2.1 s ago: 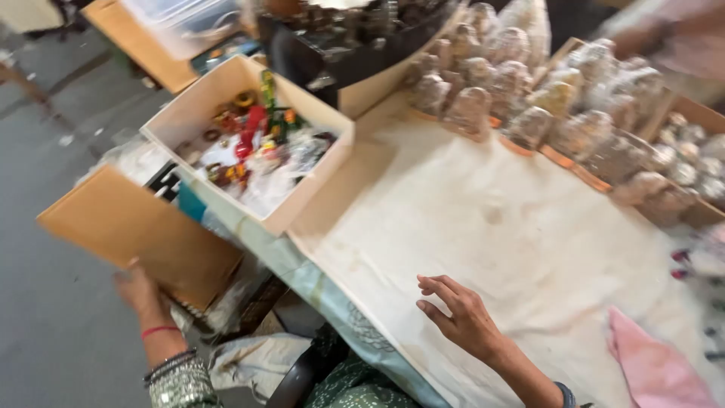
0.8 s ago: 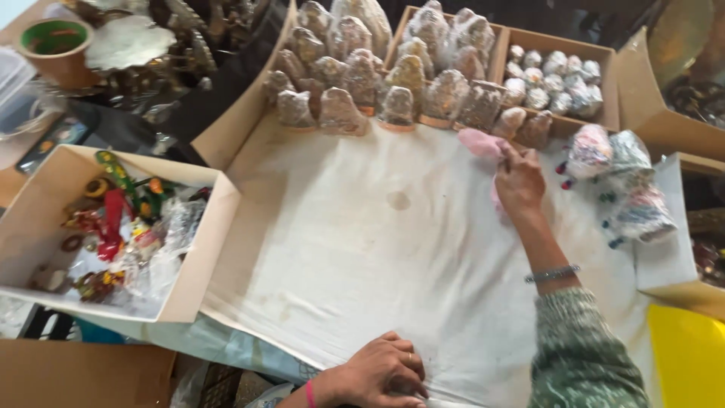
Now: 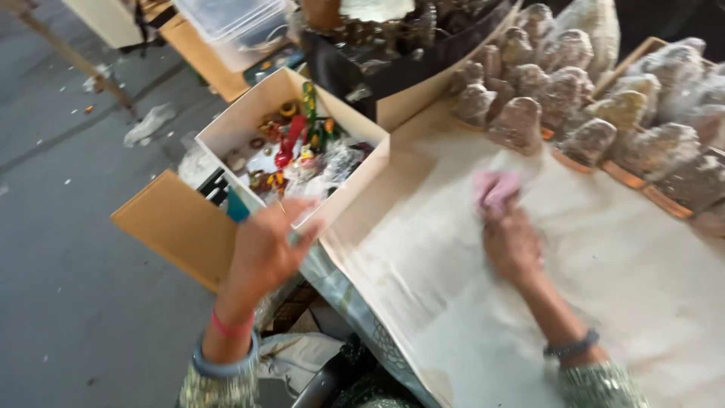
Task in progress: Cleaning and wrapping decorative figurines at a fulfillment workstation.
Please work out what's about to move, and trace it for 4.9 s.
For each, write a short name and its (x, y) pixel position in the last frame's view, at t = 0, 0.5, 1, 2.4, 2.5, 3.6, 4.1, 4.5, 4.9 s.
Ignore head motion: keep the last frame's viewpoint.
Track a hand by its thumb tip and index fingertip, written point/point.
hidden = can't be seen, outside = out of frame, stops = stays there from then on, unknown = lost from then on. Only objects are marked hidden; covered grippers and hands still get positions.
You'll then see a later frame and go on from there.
pink cloth: (496, 193) (524, 251) (525, 258) (528, 263) (525, 264) (652, 284) (620, 269) (664, 267) (672, 288)
small painted white elephant figurine: (304, 167) (304, 167) (304, 167) (271, 120) (271, 121) hidden (565, 301) (575, 290) (591, 300)
left hand: (322, 227)/(317, 203) (315, 197)/(302, 190) (265, 134)/(256, 127) (291, 123)/(266, 117) (297, 127)/(268, 120) (604, 280)/(611, 287) (615, 275)/(622, 278) (595, 241)/(619, 266) (605, 261)/(637, 286)
right hand: (486, 226)/(484, 211) (527, 289)/(526, 264) (523, 298)/(528, 271) (521, 306)/(528, 274) (521, 304)/(527, 273) (616, 302)/(617, 286) (605, 314)/(611, 288) (607, 306)/(621, 288) (624, 297)/(635, 285)

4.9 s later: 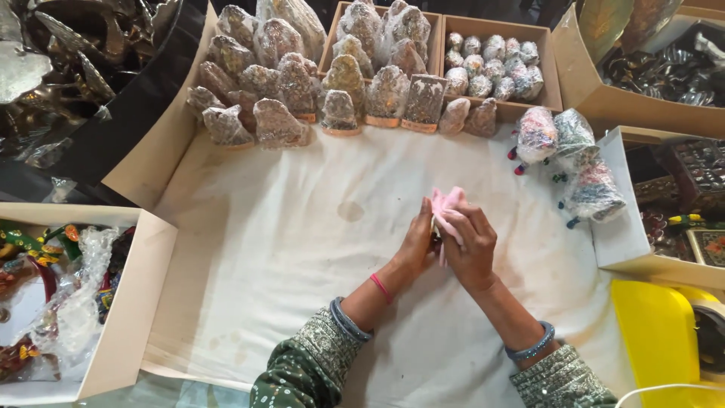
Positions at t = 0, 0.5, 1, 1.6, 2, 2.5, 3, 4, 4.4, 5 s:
pink cloth: (449, 211) (457, 213) (467, 227) (459, 213) (455, 212) (454, 209) (448, 210) (464, 220) (471, 224) (445, 226)
small painted white elephant figurine: (435, 230) (427, 198) (452, 203) (450, 213) (450, 209) (432, 209) (417, 202) (438, 220) (430, 205) (430, 218)
left hand: (421, 199)/(453, 202) (414, 188)/(432, 185) (450, 215)/(460, 201) (453, 226)/(450, 206) (441, 215)/(447, 199) (437, 218)/(421, 191) (427, 209)/(412, 182) (443, 227)/(440, 190) (414, 196)/(430, 190) (420, 201)/(432, 206)
right hand: (441, 223)/(440, 211) (458, 225)/(457, 213) (463, 209)/(471, 205) (446, 215)/(458, 204) (460, 207)/(468, 192) (460, 213)/(463, 193) (461, 220)/(455, 211) (448, 218)/(442, 204) (492, 199)/(482, 200) (432, 227)/(437, 217)

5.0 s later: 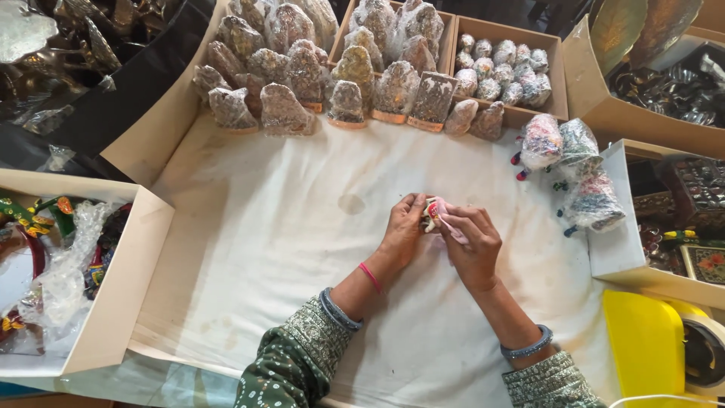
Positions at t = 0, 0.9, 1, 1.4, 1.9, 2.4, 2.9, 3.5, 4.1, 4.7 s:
pink cloth: (450, 222) (458, 230) (456, 234) (461, 217) (445, 231) (445, 232) (440, 221) (460, 229) (472, 223) (471, 231)
small painted white elephant figurine: (432, 213) (454, 211) (450, 215) (417, 187) (438, 196) (437, 203) (426, 209) (450, 201) (467, 209) (446, 204)
left hand: (423, 196)/(434, 201) (440, 204)/(460, 220) (436, 201)/(455, 213) (401, 180)/(418, 168) (437, 204)/(439, 183) (430, 214)/(435, 179) (430, 210)/(430, 177) (447, 218)/(446, 187) (450, 230)/(465, 200) (449, 217)/(450, 187)
right hand: (436, 222)/(443, 212) (449, 212)/(459, 201) (460, 208)/(464, 197) (450, 227)/(474, 196) (453, 230)/(448, 204) (452, 227)/(453, 205) (440, 228)/(439, 195) (461, 219)/(466, 202) (456, 219)/(473, 191) (465, 215)/(473, 213)

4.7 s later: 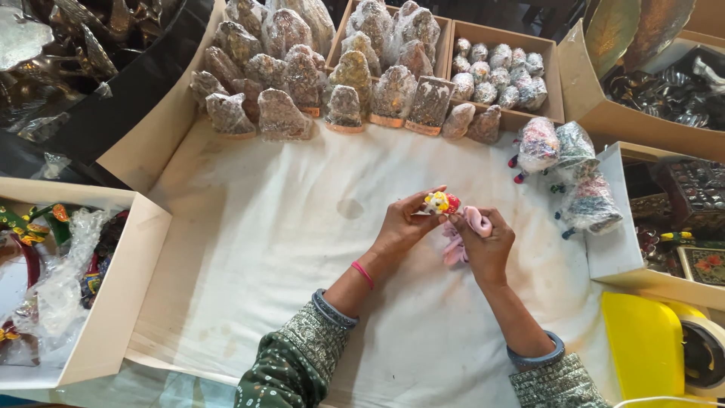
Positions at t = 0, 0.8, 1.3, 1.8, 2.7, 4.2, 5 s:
pink cloth: (466, 231) (453, 224) (445, 219) (446, 220) (447, 225) (449, 217) (458, 213)
small painted white elephant figurine: (441, 204) (436, 207) (431, 216) (434, 212) (445, 202) (432, 198) (432, 195)
left hand: (444, 217)/(445, 188) (445, 219)/(442, 197) (443, 220)/(440, 199) (439, 221)/(439, 199) (433, 203)/(435, 191) stops
right hand: (460, 215)/(468, 213) (464, 208)/(457, 201) (444, 213)/(441, 195) (441, 220)/(440, 196) (454, 211)/(467, 186) (454, 220)/(450, 199) (465, 210)/(469, 193)

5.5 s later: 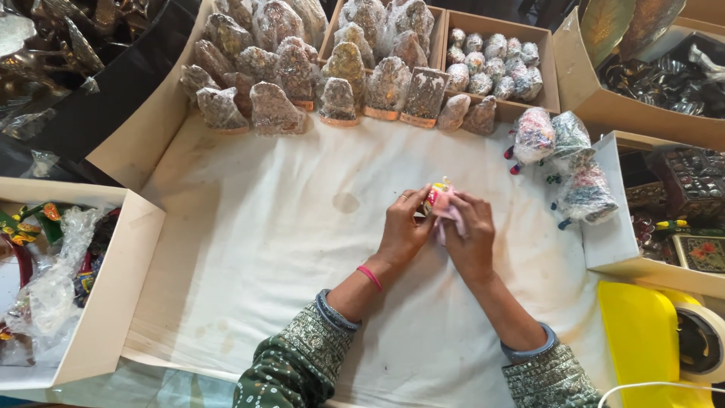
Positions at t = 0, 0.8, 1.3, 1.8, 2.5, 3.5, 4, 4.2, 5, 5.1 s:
pink cloth: (449, 213) (437, 207) (454, 216) (471, 212) (432, 218) (469, 296) stops
small painted white elephant figurine: (437, 196) (443, 195) (446, 194) (443, 194) (455, 207) (460, 213) (462, 216) (468, 216) (450, 217) (445, 214)
white charging cable: (659, 384) (659, 384) (659, 384) (659, 384) (659, 384) (659, 384) outside outside outside outside
left hand: (436, 213)/(433, 183) (429, 220)/(430, 202) (422, 199)/(426, 181) (442, 206)/(442, 185) (443, 220)/(443, 201) (438, 223)/(440, 205) (433, 226)/(441, 207) (438, 226)/(442, 207) (430, 224)/(434, 208) (428, 221)/(432, 207)
right hand: (447, 215)/(451, 196) (433, 222)/(436, 190) (453, 208)/(461, 190) (474, 201)/(478, 196) (448, 201)/(451, 204) (534, 395)/(544, 373) outside outside (678, 354)/(694, 348) (719, 336)/outside

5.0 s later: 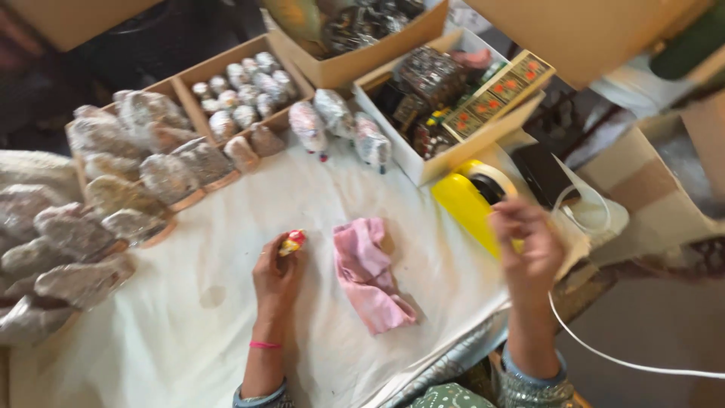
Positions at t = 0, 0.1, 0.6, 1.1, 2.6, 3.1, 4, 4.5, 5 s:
pink cloth: (370, 273) (370, 273) (375, 297) (322, 338) stops
small painted white elephant figurine: (292, 243) (290, 243) (298, 239) (273, 245) (254, 253) stops
clear bubble wrap piece: outside outside outside outside (181, 351) (191, 354) (228, 293) (245, 280) (253, 285)
left hand: (295, 250)/(288, 234) (292, 249)/(287, 234) (298, 249)/(289, 231) (278, 262)/(254, 252) outside outside (174, 382)/(147, 369) (205, 294)/(217, 285) (211, 296)/(217, 283)
right hand: (496, 219)/(501, 207) (504, 188)/(511, 175) (363, 277)/(344, 247) (281, 254)/(274, 223) (182, 356)/(178, 349) (189, 337)/(190, 331) (252, 272)/(239, 261) (283, 249)/(284, 248) (276, 258)/(271, 256)

